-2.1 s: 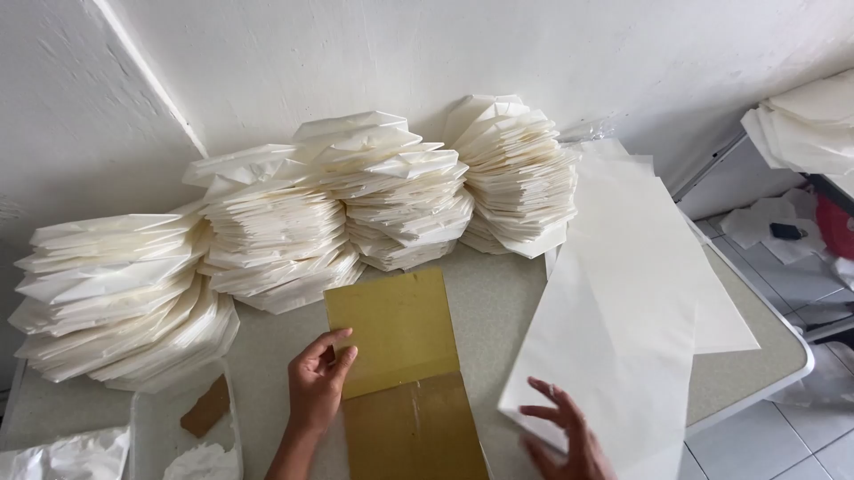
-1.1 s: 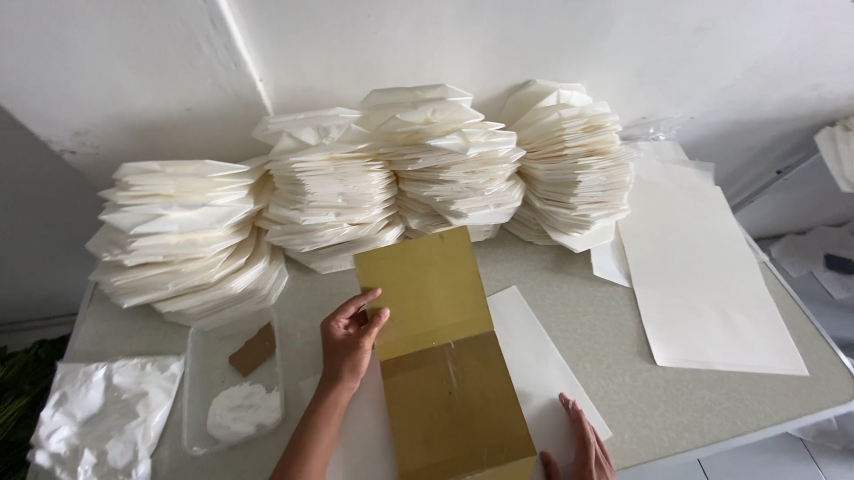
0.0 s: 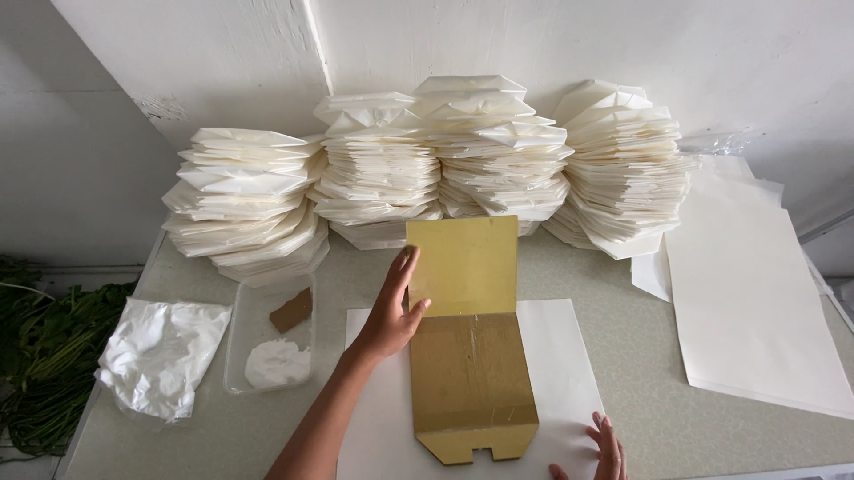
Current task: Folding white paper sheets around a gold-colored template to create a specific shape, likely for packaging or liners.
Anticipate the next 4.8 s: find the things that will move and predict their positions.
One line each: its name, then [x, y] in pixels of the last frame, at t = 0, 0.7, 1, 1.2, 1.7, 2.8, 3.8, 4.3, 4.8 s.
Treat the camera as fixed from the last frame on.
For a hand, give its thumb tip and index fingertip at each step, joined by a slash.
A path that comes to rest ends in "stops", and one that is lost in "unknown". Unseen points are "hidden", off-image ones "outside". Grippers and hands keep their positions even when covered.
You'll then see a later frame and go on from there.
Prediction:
left hand: [426, 299]/[415, 249] outside/[453, 424] [456, 456]/[452, 439] [470, 457]/[454, 436] [443, 424]/[451, 412] [438, 427]/[455, 421] [444, 436]/[432, 391] [407, 438]/[370, 395] [347, 432]/[339, 403]
right hand: [551, 463]/[608, 420] [553, 447]/[626, 400] [553, 429]/[626, 383] [553, 432]/[629, 377] [565, 443]/[625, 382] [577, 447]/[638, 388] [588, 450]/[620, 394] [552, 388]/[552, 342] [592, 402]/[598, 364]

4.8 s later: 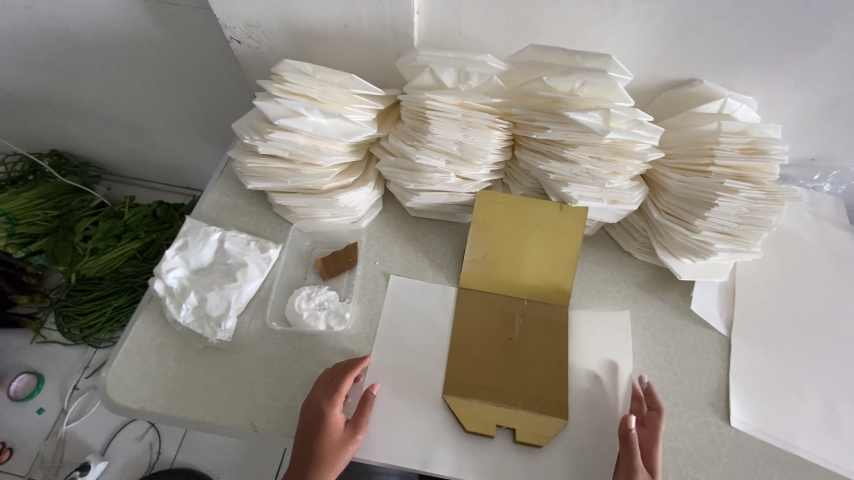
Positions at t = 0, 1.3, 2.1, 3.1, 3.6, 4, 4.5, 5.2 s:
white paper sheet: [496, 384] [497, 383] [497, 385] [498, 381] [511, 381] [510, 382] [518, 389] [530, 400]
left hand: [373, 389]/[369, 360] [380, 357]/[384, 348] [402, 430]/[396, 389] [394, 431]/[371, 380] [414, 432]/[405, 391] [425, 386]/[417, 334] [491, 393]/[482, 343] [513, 406]/[501, 335]
right hand: [630, 419]/[639, 381] [624, 407]/[642, 370] [620, 415]/[649, 379] [601, 417]/[642, 382] [602, 419]/[642, 383] [614, 421]/[641, 384] [614, 421]/[636, 382] [519, 406]/[539, 346]

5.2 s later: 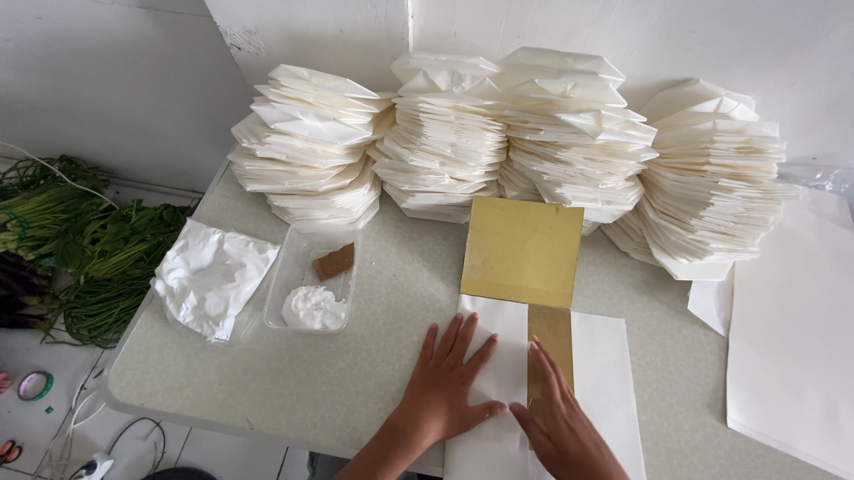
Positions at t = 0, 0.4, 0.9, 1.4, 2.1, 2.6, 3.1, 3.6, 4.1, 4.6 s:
white paper sheet: [523, 400] [521, 401] [525, 398] [523, 403] [522, 400] [524, 398] [529, 389] [533, 355] [538, 356] [522, 356]
left hand: [506, 406]/[495, 336] [510, 387]/[501, 333] [471, 357]/[470, 310] outside/[470, 456] [483, 389]/[496, 346] [488, 387]/[503, 345] [488, 381]/[507, 344] [482, 363]/[488, 327] [434, 354]/[437, 320] [453, 356]/[451, 313]
right hand: [513, 406]/[533, 347] [512, 400]/[536, 341] [513, 405]/[534, 345] [514, 407]/[534, 345] [518, 404]/[539, 344] [623, 441]/[680, 416] [331, 344]/[331, 298] [299, 319]/[314, 296] [315, 290]/[308, 293] [301, 305]/[303, 308]

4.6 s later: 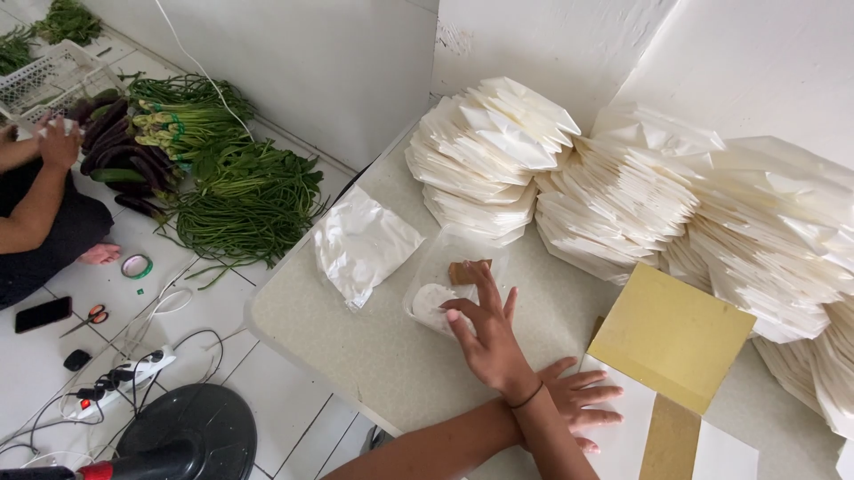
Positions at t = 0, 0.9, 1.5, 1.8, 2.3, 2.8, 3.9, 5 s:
white paper sheet: [632, 445] outside stops
left hand: [551, 412]/[560, 368] [589, 461]/[612, 409] [591, 460]/[614, 410] stops
right hand: [448, 311]/[437, 311] [670, 445]/[653, 407] [663, 439]/[649, 407] [681, 471]/[642, 438] [690, 479]/[642, 448] outside/[636, 471] outside/[628, 477] outside

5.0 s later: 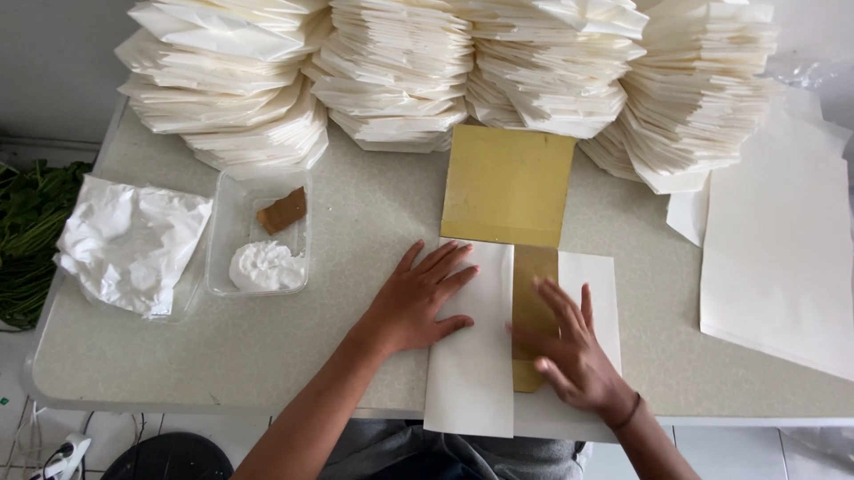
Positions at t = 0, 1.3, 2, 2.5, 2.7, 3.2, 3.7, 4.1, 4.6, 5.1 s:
right hand: [536, 361]/[506, 331] [519, 431]/[492, 403] [277, 302]/[272, 258] [246, 290]/[270, 255] [245, 288]/[268, 256] [409, 262]/[338, 289] [525, 403]/[508, 365] [531, 449]/[501, 405] [516, 433]/[492, 381] outside/[498, 449]

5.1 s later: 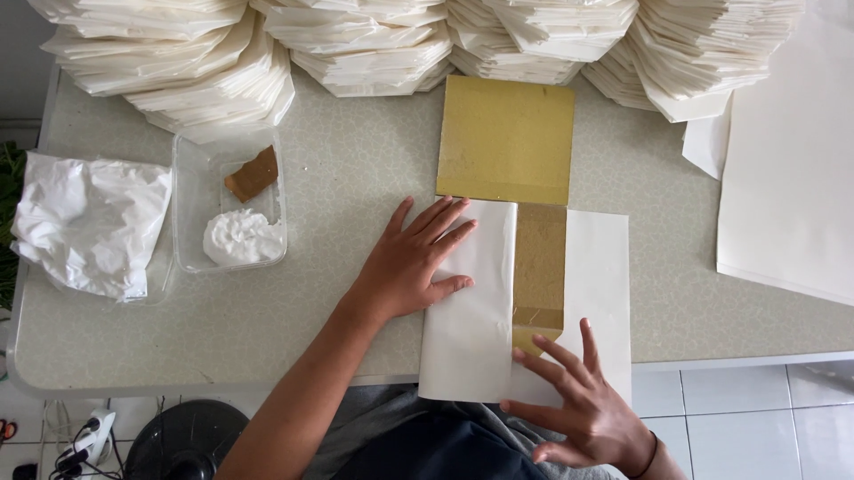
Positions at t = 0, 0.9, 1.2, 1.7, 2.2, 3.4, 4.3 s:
right hand: [531, 458]/[502, 408] [524, 406]/[511, 337] [515, 394]/[495, 337] [541, 447]/[515, 396] [559, 435]/[544, 397] [549, 270]/[578, 217] [508, 255]/[533, 194]

